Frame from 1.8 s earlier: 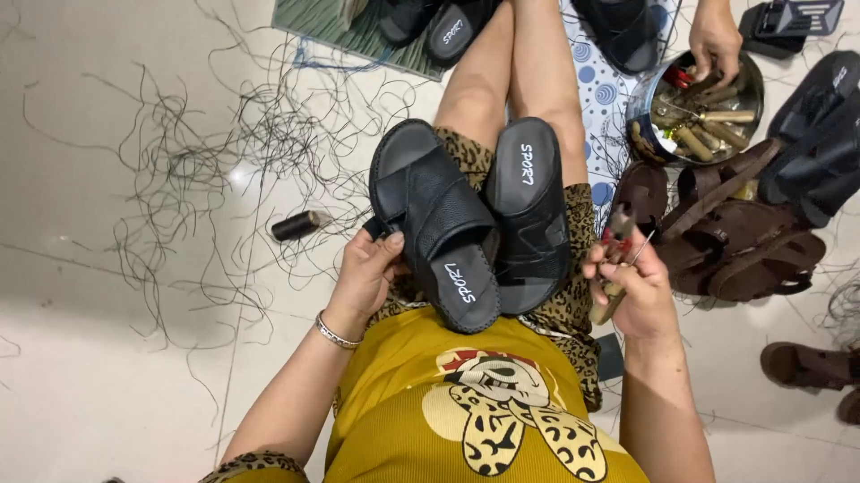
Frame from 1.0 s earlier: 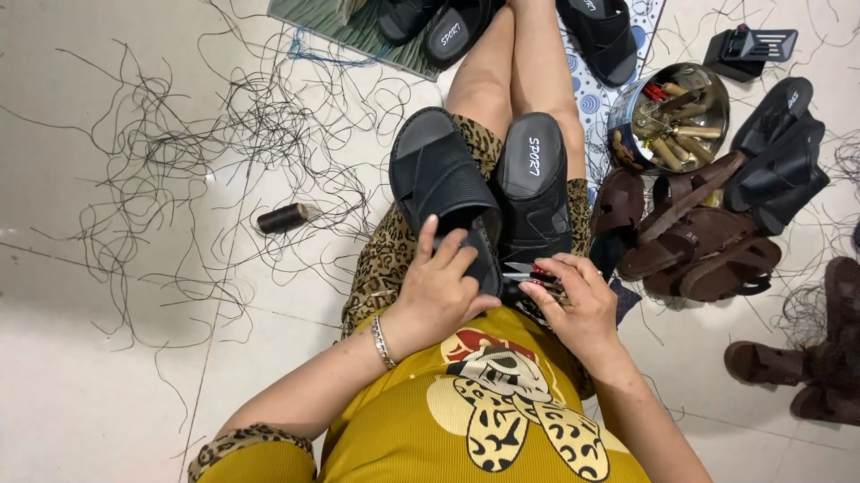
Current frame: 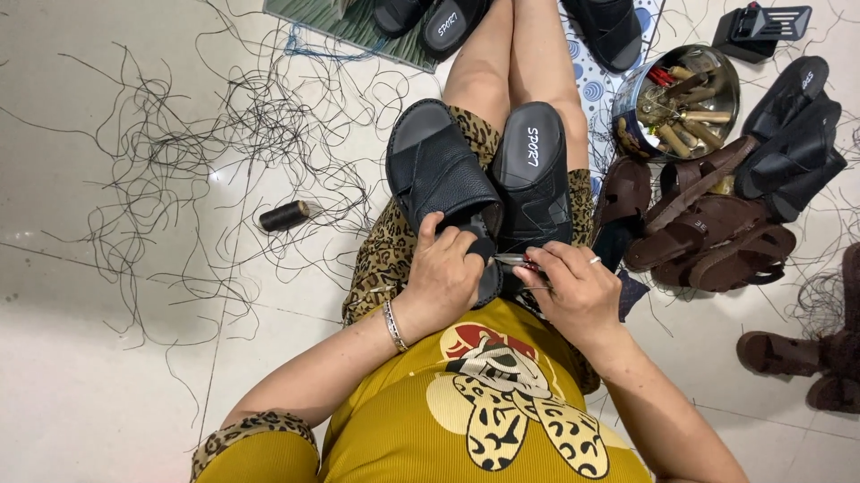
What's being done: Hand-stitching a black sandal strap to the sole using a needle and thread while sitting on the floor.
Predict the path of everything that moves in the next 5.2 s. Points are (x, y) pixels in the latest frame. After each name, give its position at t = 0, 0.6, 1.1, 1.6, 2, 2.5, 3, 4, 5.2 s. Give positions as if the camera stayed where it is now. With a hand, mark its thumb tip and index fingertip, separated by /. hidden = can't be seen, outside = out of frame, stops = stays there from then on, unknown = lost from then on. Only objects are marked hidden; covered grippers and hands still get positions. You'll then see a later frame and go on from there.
black SPORT sandal with stitched edge: (442, 197) (441, 195) (440, 195) (442, 196) (443, 207) (444, 210) (459, 205) (461, 205) (501, 222)
black SPORT slide sandal: (533, 188) (533, 188) (533, 188) (533, 188) (533, 188) (533, 188) (533, 188) (543, 195) (615, 194)
red-handled thread snips: (521, 260) (515, 257) (511, 258) (561, 236) (517, 262) (537, 291) (541, 311) (573, 252) (576, 270)
wooden-handled stitching awl: (540, 282) (524, 284) (520, 284) (591, 258) (540, 278) (555, 307) (560, 321) hidden hidden
left hand: (480, 253)/(470, 269) (489, 255)/(469, 269) (493, 256)/(469, 269) (481, 255)/(472, 258) (167, 164)/(174, 153) (418, 223)/(408, 230) (426, 227)/(414, 182) (434, 232)/(423, 184) (504, 258)/(488, 239)
right hand: (521, 262)/(531, 250) (520, 262)/(527, 250) (518, 262)/(526, 251) (557, 249)/(561, 227) (518, 274)/(515, 257) (517, 295)/(511, 294) (523, 310)/(514, 308) (542, 256)/(563, 256) (567, 271)/(572, 269)

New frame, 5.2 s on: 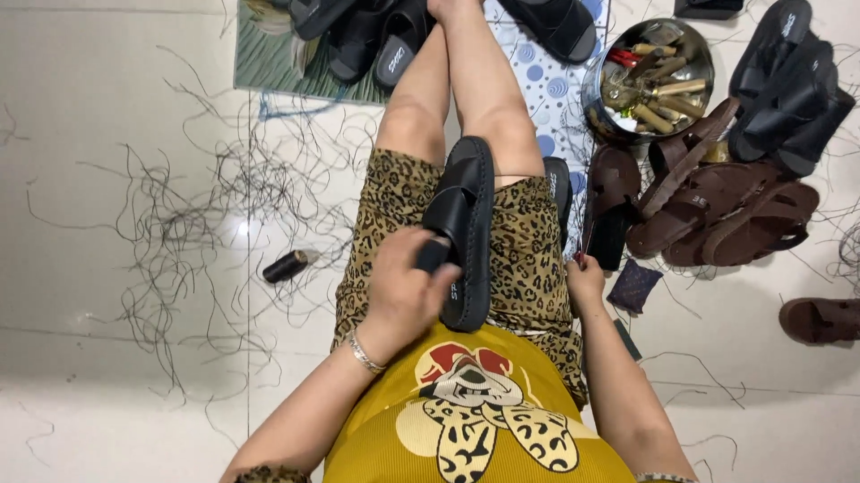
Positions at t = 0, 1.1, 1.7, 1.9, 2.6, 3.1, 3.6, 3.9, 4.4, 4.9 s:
black SPORT sandal with stitched edge: (461, 231) (454, 229) (442, 229) (442, 229) (467, 231) (469, 232) (462, 240) (453, 231) stops
wooden-handled stitching awl: hidden (528, 296) (485, 301) (480, 300) (490, 310) (489, 308) (490, 310) (490, 309) (494, 316) (516, 310)
left hand: (459, 264)/(443, 250) (490, 333)/(443, 325) (446, 326)/(422, 327) (447, 327)/(421, 333) (468, 340)/(430, 334) (468, 342)/(427, 332) (422, 304)/(411, 315) (412, 289)/(423, 287) (419, 314)/(423, 303) (469, 347)/(412, 236)
right hand: (570, 261)/(576, 258) (521, 295)/(511, 259) (491, 310)/(469, 293) (497, 311)/(471, 297) (483, 315)/(471, 302) (480, 311)/(484, 288) (482, 323)/(484, 285) (479, 322)/(478, 284) (495, 324)/(480, 294) (517, 312)/(517, 269)

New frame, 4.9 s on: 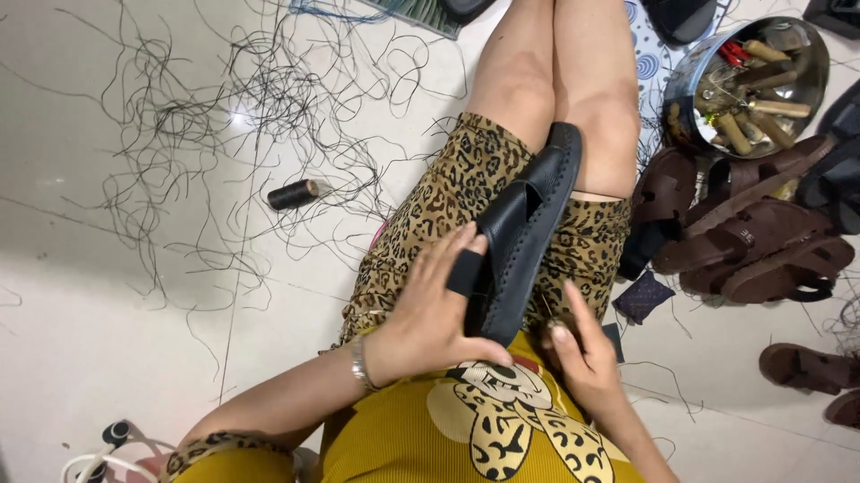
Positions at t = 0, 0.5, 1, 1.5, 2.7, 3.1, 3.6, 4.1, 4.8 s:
black SPORT sandal with stitched edge: (524, 233) (521, 222) (573, 229) (552, 277) (535, 273) (558, 277) (558, 307) (538, 297) (520, 255)
wooden-handled stitching awl: (555, 329) (832, 416) (634, 329) hidden hidden hidden (698, 345) (708, 338) (689, 322)
left hand: (509, 370)/(481, 230) (508, 345)/(485, 222) (423, 230)/(411, 195) (463, 193)/(490, 173) (446, 201)/(469, 171) (448, 278)/(468, 178) (445, 256)/(464, 177) (397, 192)/(438, 202) (378, 149)/(428, 156)
right hand: (557, 332)/(569, 284) (808, 428)/(801, 379) (604, 313)/(641, 259) (637, 335)/(609, 301) (616, 321)/(589, 283) (682, 301)/(676, 266) (749, 317)/(768, 315) (766, 313)/(782, 308) (680, 285)/(683, 271)

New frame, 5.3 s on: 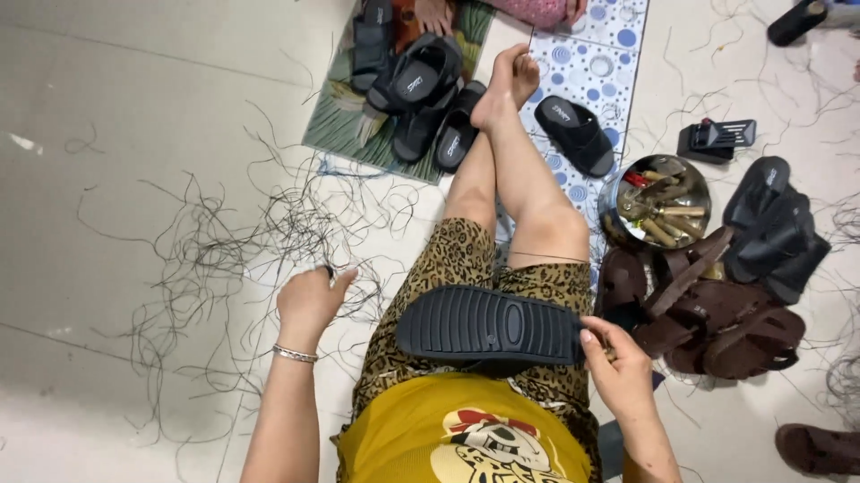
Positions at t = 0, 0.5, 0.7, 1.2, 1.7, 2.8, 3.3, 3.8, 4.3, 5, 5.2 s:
black SPORT sandal with stitched edge: (489, 326) (467, 330) (467, 328) (469, 339) (475, 336) (483, 306) (482, 309) (472, 305) (464, 283) stops
red-handled thread snips: hidden hidden hidden hidden hidden hidden hidden (578, 360) (561, 297) stops
wooden-handled stitching awl: (607, 352) (614, 402) (632, 416) (639, 439) (676, 432) hidden hidden (582, 402) hidden hidden hidden
left hand: (353, 271)/(325, 296) (553, 386)/(536, 369) (567, 382)/(552, 376) (556, 351)/(557, 355) (541, 319)/(541, 329) (525, 267)/(531, 273) (531, 273)/(540, 278) (522, 258)/(533, 262) (532, 234)/(541, 236) (545, 246)/(558, 248) (542, 245)/(549, 254)
right hand: (586, 339)/(586, 322) (602, 406)/(585, 399) (632, 406)/(609, 396) (648, 398)/(632, 382) (702, 386)/(694, 371) (534, 368)/(535, 369) (541, 382)/(549, 384) (580, 376)/(574, 348) (564, 305)/(563, 288) (559, 299)/(569, 288) (544, 300)/(559, 291)

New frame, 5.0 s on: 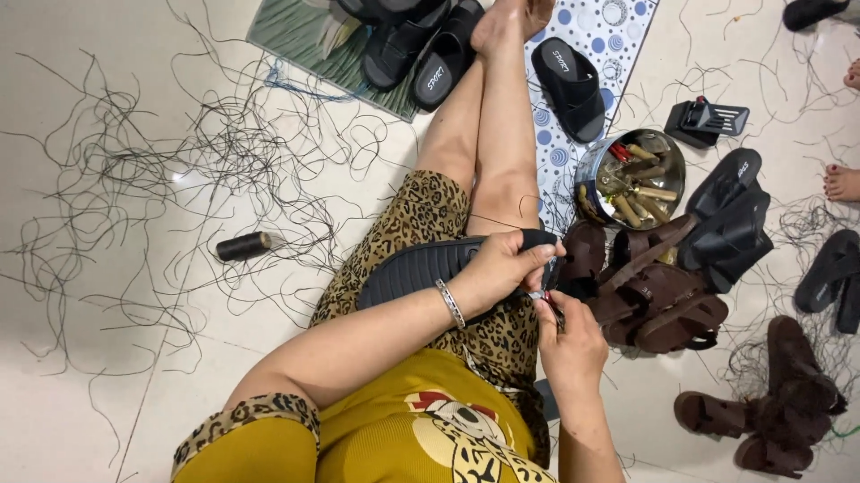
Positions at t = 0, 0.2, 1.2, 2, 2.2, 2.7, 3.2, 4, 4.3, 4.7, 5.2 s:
black SPORT sandal with stitched edge: (457, 272) (450, 271) (477, 283) (492, 283) (490, 282) (480, 279) (446, 258) (379, 193) (329, 200) (397, 258) (382, 235)
red-handled thread snips: (543, 295) (537, 297) (450, 292) (424, 285) (465, 268) (605, 266) (589, 266) (564, 265) (551, 270) (548, 275) (548, 276)
wooden-handled stitching awl: hidden hidden hidden hidden hidden (576, 322) (572, 321) (558, 325) (544, 325) (542, 317) (542, 311)
left hand: (548, 251)/(560, 255) (545, 248)/(549, 260) (373, 297)/(368, 289) (322, 237)/(322, 243) (116, 208)/(109, 208) (419, 352)/(383, 310) (371, 241)/(375, 237) (313, 208)/(343, 209) (302, 225)/(297, 231) (309, 242)/(323, 235) (316, 225)/(331, 221)
right hand: (543, 305)/(557, 296) (526, 301)/(543, 294) (448, 310)/(458, 285) (417, 300)/(431, 289) (456, 288)/(467, 267) (598, 266)/(601, 262) (595, 271)/(589, 261) (571, 273)/(565, 263) (553, 274)/(549, 265) (549, 266)/(545, 259) (549, 264)/(545, 256)

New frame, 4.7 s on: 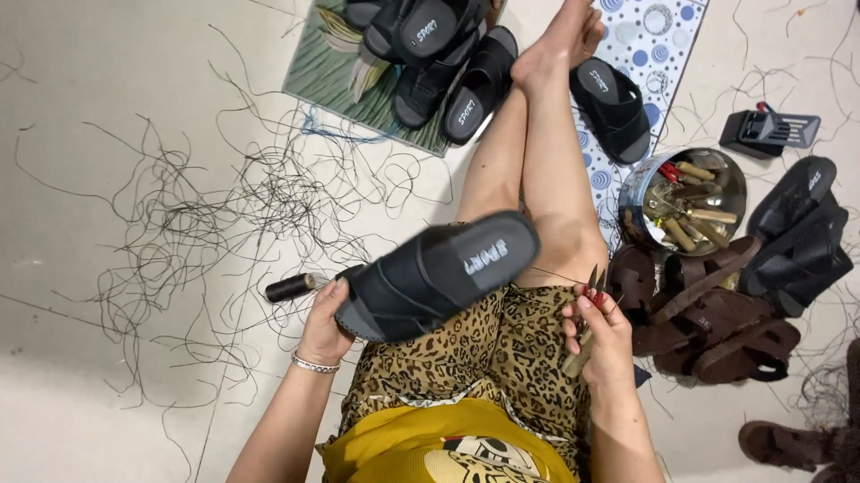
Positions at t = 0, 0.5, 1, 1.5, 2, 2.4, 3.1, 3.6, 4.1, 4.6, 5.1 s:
black SPORT sandal with stitched edge: (437, 276) (420, 254) (354, 155) (340, 2) outside stops
red-handled thread snips: (594, 293) (594, 295) (607, 309) (609, 320) (598, 308) (586, 312) (642, 238) (582, 186) stops
wooden-handled stitching awl: (580, 353) (580, 347) (596, 349) (598, 360) (595, 356) (583, 370) (620, 283) (599, 341) (574, 360) hidden hidden
left hand: (339, 285)/(353, 276) (345, 267)/(359, 260) (328, 173)/(340, 169) (364, 89)/(375, 101) (412, 251)/(415, 255) (402, 226)/(407, 224) (403, 237)/(405, 242) (438, 224)/(434, 214) (522, 261)/(507, 247) (526, 248)/(507, 257) (534, 254)/(527, 256)
right hand: (585, 298)/(581, 288) (584, 295)/(580, 285) (603, 303)/(591, 288) (608, 316)/(597, 300) (601, 311)/(590, 297) (590, 323)/(582, 311) (635, 238)/(628, 228) (596, 319)/(597, 313) (586, 337)/(583, 335) (574, 333)/(577, 339) (551, 326)/(556, 331)

